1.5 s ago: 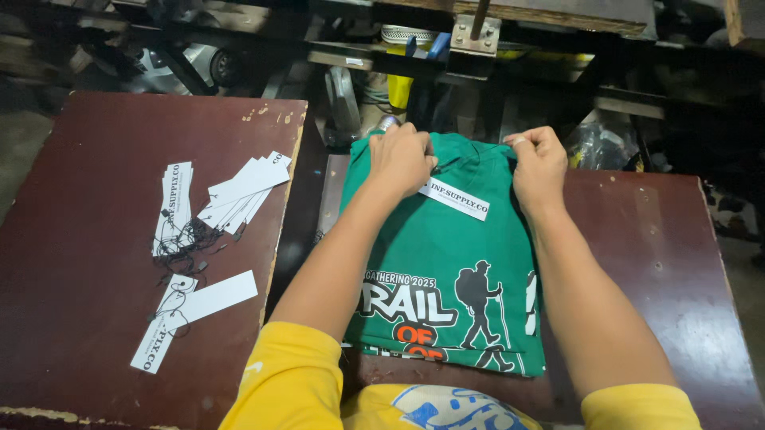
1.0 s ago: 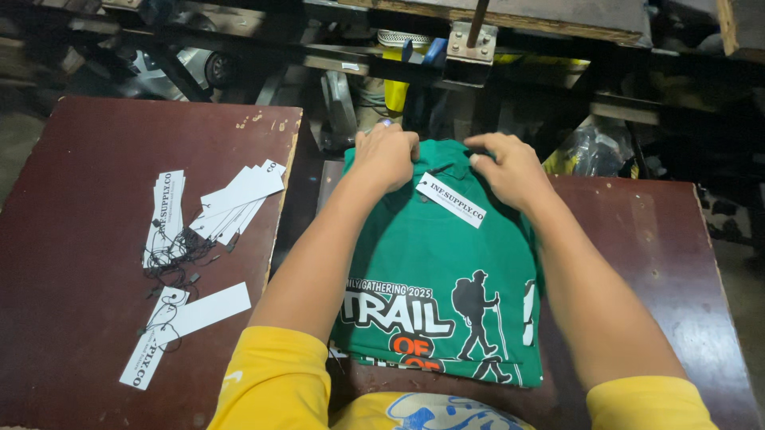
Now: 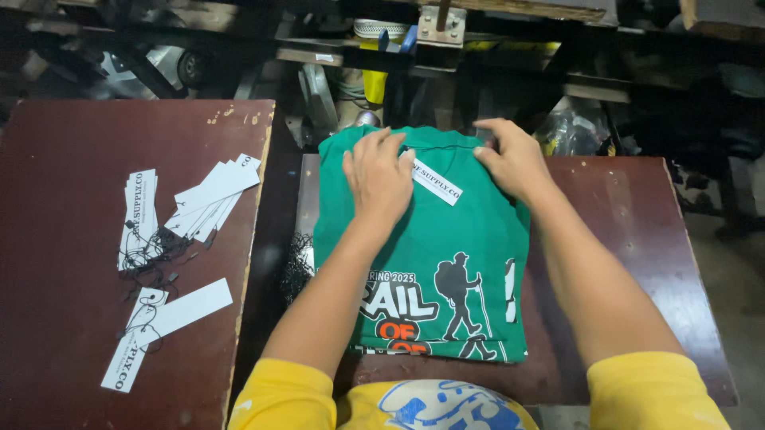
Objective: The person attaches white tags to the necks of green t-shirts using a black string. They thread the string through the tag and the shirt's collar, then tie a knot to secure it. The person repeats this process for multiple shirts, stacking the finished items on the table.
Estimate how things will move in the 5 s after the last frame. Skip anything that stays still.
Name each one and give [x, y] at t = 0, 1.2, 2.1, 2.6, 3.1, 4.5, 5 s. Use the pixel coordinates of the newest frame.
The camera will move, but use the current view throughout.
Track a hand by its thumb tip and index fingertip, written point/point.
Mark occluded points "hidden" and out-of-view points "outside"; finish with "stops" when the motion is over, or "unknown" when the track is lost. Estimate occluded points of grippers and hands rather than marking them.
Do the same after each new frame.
folded green printed t-shirt: [418, 234] [420, 237] [415, 234] [414, 237] [418, 229] [573, 244] [605, 261]
left hand: [410, 154]/[402, 139] [478, 328]/[491, 306] [457, 319]/[492, 287] [478, 287]/[487, 249] [410, 330]/[435, 286] [605, 334]/[624, 305] [647, 368]/[640, 322]
right hand: [478, 153]/[477, 125] [539, 206]/[534, 196] [536, 230]/[529, 206] [570, 222]/[535, 187] [483, 184]/[494, 146] [639, 209]/[652, 171] [671, 231]/[675, 195]

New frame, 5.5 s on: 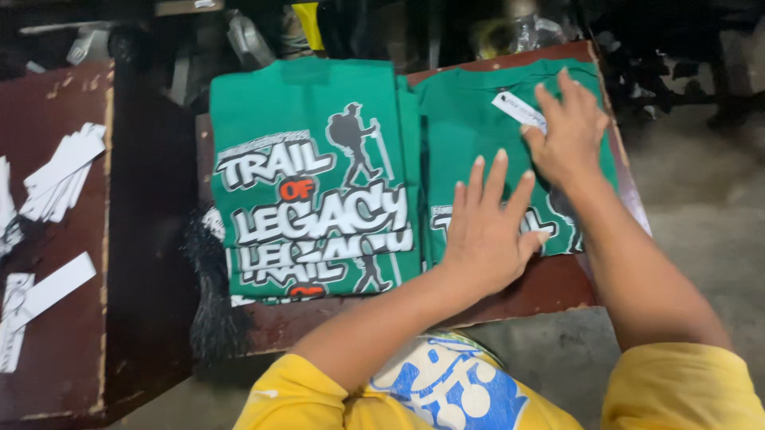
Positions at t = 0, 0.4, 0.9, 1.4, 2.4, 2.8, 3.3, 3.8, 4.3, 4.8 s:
folded green printed t-shirt: [516, 165] [504, 169] [493, 171] [486, 172] [347, 225] stops
white tag with black string: [65, 161] [65, 161] [65, 161] [65, 161] [65, 161] [65, 161] [61, 153] [67, 167] [6, 154] outside
left hand: [543, 235]/[530, 175] [324, 174]/[297, 137] [325, 177]/[296, 136] [324, 178]/[295, 136] [288, 176]/[251, 142] [112, 149]/[77, 132] [81, 163]/[71, 156] [78, 185]/[91, 176] outside outside
right hand: [526, 131]/[539, 89] [484, 143]/[499, 110] [484, 143]/[500, 110] [484, 141]/[499, 112] [348, 136]/[363, 101] [346, 133]/[361, 106] [151, 163]/[127, 145] [120, 153]/[117, 151] [84, 113]/[97, 119] [66, 131]/[60, 127]

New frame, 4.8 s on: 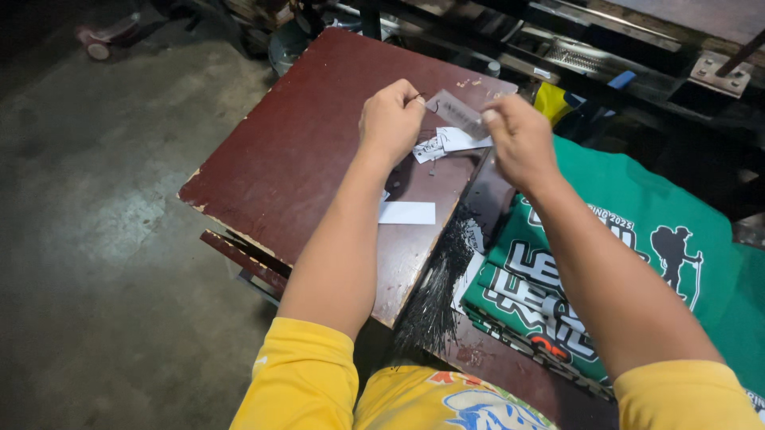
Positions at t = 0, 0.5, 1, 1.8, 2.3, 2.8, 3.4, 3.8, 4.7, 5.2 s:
folded green printed t-shirt: [616, 245] [616, 245] [616, 245] [616, 245] [616, 245] [616, 245] [607, 229] [604, 239] stops
white tag with black string: [458, 115] [418, 105] [491, 130] [667, 225] [662, 219] [666, 226] [678, 235] [678, 235] [657, 231] [673, 279]
left hand: [419, 103]/[422, 105] [412, 76]/[411, 88] [444, 97]/[444, 106] [586, 199]/[593, 191] [601, 232]/[596, 197] [608, 244]/[593, 208] [546, 199]/[517, 188] [539, 209]/[515, 199] [598, 206]/[596, 213] [592, 183]/[597, 184]
right hand: [488, 113]/[484, 108] [423, 125]/[435, 76] [493, 127]/[495, 129] [649, 240]/[672, 212] [619, 259]/[652, 221] [635, 260]/[663, 216] [690, 262]/[723, 258] [702, 281]/[717, 278] [629, 228]/[635, 206] [628, 224]/[638, 222]

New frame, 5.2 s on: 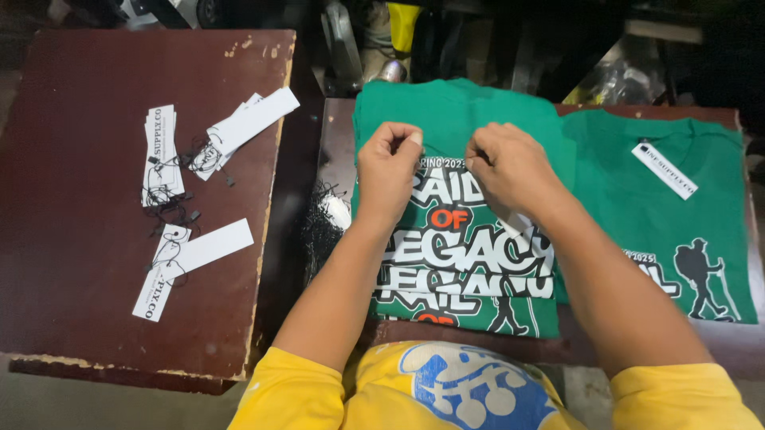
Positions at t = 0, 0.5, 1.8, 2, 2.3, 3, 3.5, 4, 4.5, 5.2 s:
folded green printed t-shirt: [460, 191] [460, 191] [460, 191] [456, 193] [456, 192] [460, 190] [453, 184] [458, 188] [455, 188] [510, 121]
white tag with black string: [512, 217] [472, 187] [433, 180] [433, 184] [433, 184] [430, 183] [434, 184] [424, 218] [423, 230] [402, 219]
left hand: [416, 140]/[421, 140] [399, 157]/[400, 155] [427, 117]/[427, 125] [430, 130]/[428, 137] [432, 128]/[428, 137] [390, 116]/[386, 120] [421, 165]/[418, 181] [461, 257]/[457, 259] [453, 253]/[450, 250] [470, 96]/[497, 113]
right hand: [470, 163]/[477, 159] [475, 123]/[477, 120] [484, 90]/[483, 76] [473, 102]/[471, 87] [469, 110]/[474, 104] [537, 149]/[559, 143] [511, 226]/[518, 204] [492, 261]/[491, 253] [501, 244]/[504, 250] unknown

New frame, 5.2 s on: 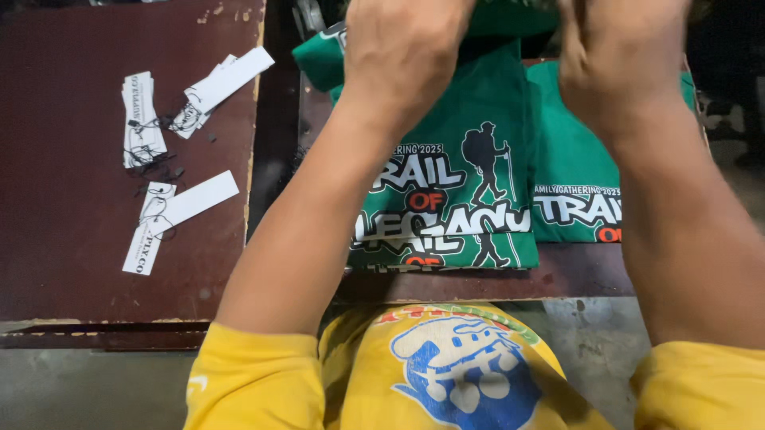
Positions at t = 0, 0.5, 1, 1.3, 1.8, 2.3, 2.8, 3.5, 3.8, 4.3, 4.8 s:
folded green printed t-shirt: [466, 24] [439, 137] [439, 136] [441, 140] [442, 146] [436, 137] stops
white tag with black string: [383, 160] [371, 158] [351, 143] [354, 133] [345, 133] [346, 130] [346, 122] stops
left hand: [428, 2]/[453, 15] [446, 224]/[437, 223] [411, 119]/[413, 123] [422, 67]/[419, 70] [419, 33]/[420, 33] [424, 40]/[427, 39] [428, 36]/[430, 39] [432, 43]/[436, 54] [428, 37]/[434, 46] [422, 34]/[424, 40] [427, 30]/[424, 37]

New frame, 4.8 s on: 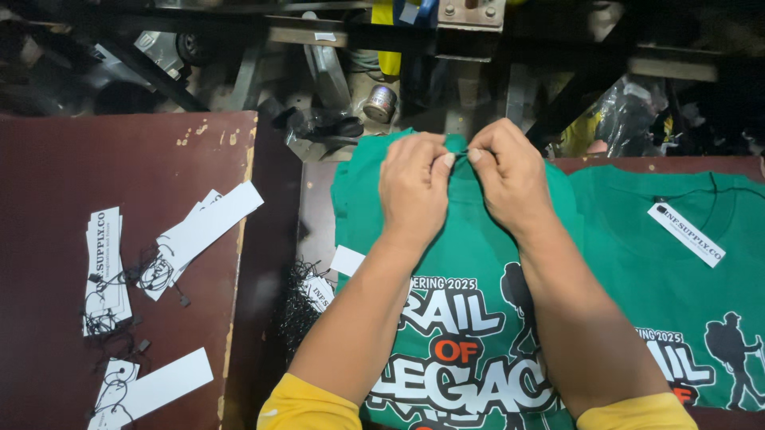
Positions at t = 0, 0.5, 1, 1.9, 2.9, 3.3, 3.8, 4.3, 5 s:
left hand: [450, 153]/[445, 160] [452, 154]/[444, 164] [453, 154]/[450, 161] [451, 155]/[451, 162] [447, 154]/[444, 166] [450, 153]/[444, 169] [455, 154]/[448, 167] [458, 158]/[459, 160] [439, 150]/[451, 141]
right hand: [472, 145]/[471, 152] [471, 156]/[474, 159] [474, 155]/[475, 167] [474, 155]/[473, 168] [475, 157]/[474, 168] [473, 157]/[474, 169] stops

